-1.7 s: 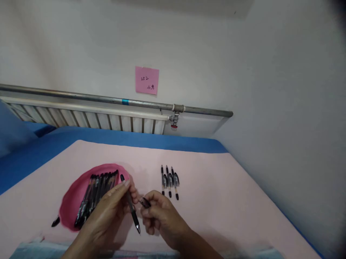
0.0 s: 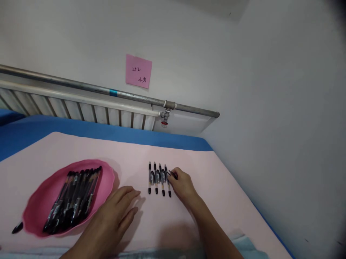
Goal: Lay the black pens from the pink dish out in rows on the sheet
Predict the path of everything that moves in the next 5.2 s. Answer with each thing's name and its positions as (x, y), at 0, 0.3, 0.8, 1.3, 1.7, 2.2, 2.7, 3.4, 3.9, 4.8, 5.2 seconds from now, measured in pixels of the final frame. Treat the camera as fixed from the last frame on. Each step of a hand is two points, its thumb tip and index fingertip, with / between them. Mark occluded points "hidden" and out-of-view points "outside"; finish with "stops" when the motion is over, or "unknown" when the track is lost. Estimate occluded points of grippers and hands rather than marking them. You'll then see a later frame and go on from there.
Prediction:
clear and black pen cap: (172, 174) (172, 174) (176, 172) (172, 174) (179, 170) (175, 177) (173, 175) (175, 173) (174, 174) (170, 176) (169, 176)
left hand: (134, 206)/(141, 193) (133, 207)/(140, 195) (133, 208)/(140, 196) (132, 209)/(141, 199) (132, 210)/(141, 200) (131, 211)/(141, 200) (132, 212)/(142, 202) (131, 212)/(142, 205) (132, 213)/(142, 206) (132, 213)/(139, 213) (131, 211)/(140, 198)
right hand: (170, 176)/(171, 178) (170, 176)/(171, 177) (173, 173)/(174, 176) (175, 177)/(173, 177) (180, 172)/(179, 174) (183, 176)/(176, 177) (180, 177)/(176, 178) (179, 177)/(178, 178) (180, 175)/(176, 179) (175, 178)/(171, 179) (172, 176)/(168, 174)

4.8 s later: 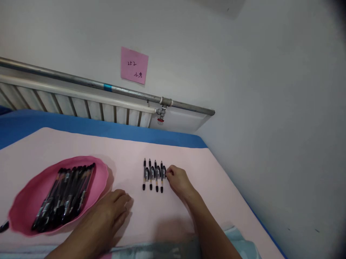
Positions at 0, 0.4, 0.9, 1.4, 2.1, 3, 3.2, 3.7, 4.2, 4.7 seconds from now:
black gel pen: (162, 178) (162, 178) (155, 178) (141, 178) stops
clear and black pen cap: (164, 172) (164, 172) (157, 172) (144, 173) (143, 174) (143, 174) (143, 171) (143, 173) stops
left hand: (125, 209)/(133, 209) (125, 207)/(134, 194) (130, 198)/(138, 182) (129, 196)/(137, 180) (136, 198)/(140, 184) (131, 193)/(135, 179) (131, 194)/(135, 180) (129, 193)/(132, 177) (129, 188)/(135, 178) (108, 188)/(115, 180)
right hand: (169, 174)/(166, 175) (167, 173)/(163, 171) (160, 173)/(156, 171) (145, 176)/(142, 176) (144, 177)/(140, 172) (142, 177)/(139, 168) (139, 179)/(136, 171) (143, 176)/(140, 170) (145, 180)/(141, 176) (144, 192)/(142, 177)

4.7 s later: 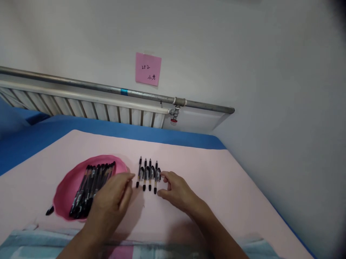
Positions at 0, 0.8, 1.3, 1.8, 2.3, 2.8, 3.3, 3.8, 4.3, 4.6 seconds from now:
black gel pen: hidden hidden hidden (84, 186) (115, 193) (154, 189) (177, 172) (176, 172) (167, 179) (156, 190)
clear and black pen cap: hidden hidden hidden hidden (101, 219) (140, 210) (152, 202) (146, 202) (137, 195) (140, 200)
left hand: (130, 185)/(136, 178) (87, 170)/(89, 174) (93, 173)/(87, 174) (90, 171)/(88, 174) (126, 175)/(126, 180) (149, 192)/(152, 201) (156, 201)/(151, 208) (151, 206)/(148, 205) (151, 195)/(148, 200) (153, 198)/(151, 205)
right hand: (162, 192)/(159, 177) (162, 179)/(162, 171) (162, 176)/(162, 174) (163, 176)/(162, 174) (159, 176)/(156, 177) (163, 169)/(162, 175) (185, 159)/(184, 164) (184, 160)/(183, 165) (174, 163)/(173, 169) (162, 172)/(164, 178)

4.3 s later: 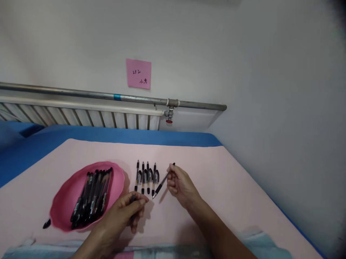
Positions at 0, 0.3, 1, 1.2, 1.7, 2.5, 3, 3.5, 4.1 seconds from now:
black gel pen: (164, 181) (153, 192) (149, 192) (148, 192) (159, 175) (160, 178) stops
clear and black pen cap: (134, 199) (137, 203) (129, 198) (130, 198) (129, 192) (137, 193) (136, 194) stops
left hand: (147, 197)/(145, 203) (150, 200)/(148, 208) (143, 197)/(137, 206) (143, 196)/(138, 206) (134, 190)/(141, 186) (143, 194)/(147, 198) (143, 196)/(146, 200) (144, 196)/(147, 201) (143, 197)/(146, 194)
right hand: (169, 164)/(169, 170) (158, 174)/(160, 180) (151, 193)/(147, 193) (151, 192)/(149, 194) (162, 178)/(160, 180) (161, 177)/(161, 180) (166, 181)/(160, 178) (164, 181)/(158, 178) (163, 178)/(158, 175)

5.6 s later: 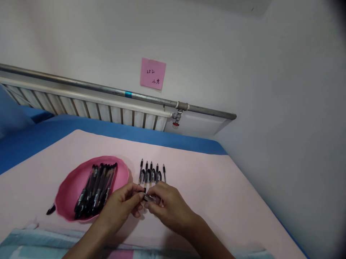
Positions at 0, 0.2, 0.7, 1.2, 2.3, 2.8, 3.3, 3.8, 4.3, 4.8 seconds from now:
clear and black pen cap: (150, 199) (148, 199) (172, 177) (169, 177) (170, 178) (170, 175) (170, 175) (170, 177) (167, 176) (167, 177)
left hand: (147, 191)/(145, 192) (148, 192)/(145, 196) (146, 192)/(146, 190) (147, 194)/(148, 194) (147, 198)/(149, 199) (148, 198)/(150, 200) (148, 198)/(150, 201) (148, 202)/(150, 204) stops
right hand: (149, 202)/(148, 201) (149, 204)/(146, 205) (173, 177)/(170, 179) (173, 175)/(169, 176) (174, 181)/(168, 175) (168, 192)/(166, 191) (166, 191)/(165, 192) (174, 182)/(168, 173) (170, 183)/(165, 176) (170, 183)/(167, 180)

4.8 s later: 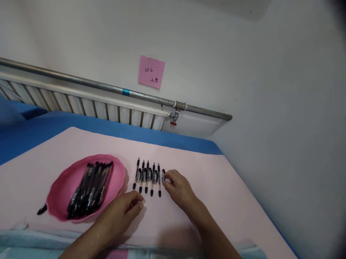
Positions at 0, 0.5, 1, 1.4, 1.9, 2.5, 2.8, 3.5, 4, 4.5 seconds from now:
black gel pen with cap: hidden hidden hidden hidden hidden (82, 182) (80, 182) (98, 176) (125, 218) (137, 202)
left hand: (144, 202)/(146, 205) (144, 204)/(146, 206) (143, 204)/(146, 205) (140, 199)/(143, 200) (88, 171)/(86, 171) (85, 177)/(86, 173) (86, 174)/(86, 165) (102, 166)/(103, 164) (134, 202)/(138, 192) (135, 201)/(132, 209)
right hand: (167, 181)/(164, 179) (166, 181)/(163, 177) (166, 182)/(161, 175) (168, 182)/(161, 172) (170, 176)/(165, 171) (170, 177)/(165, 172) (170, 177)/(165, 172) (170, 175)/(165, 172) (144, 206)/(126, 200) (145, 201)/(145, 204)

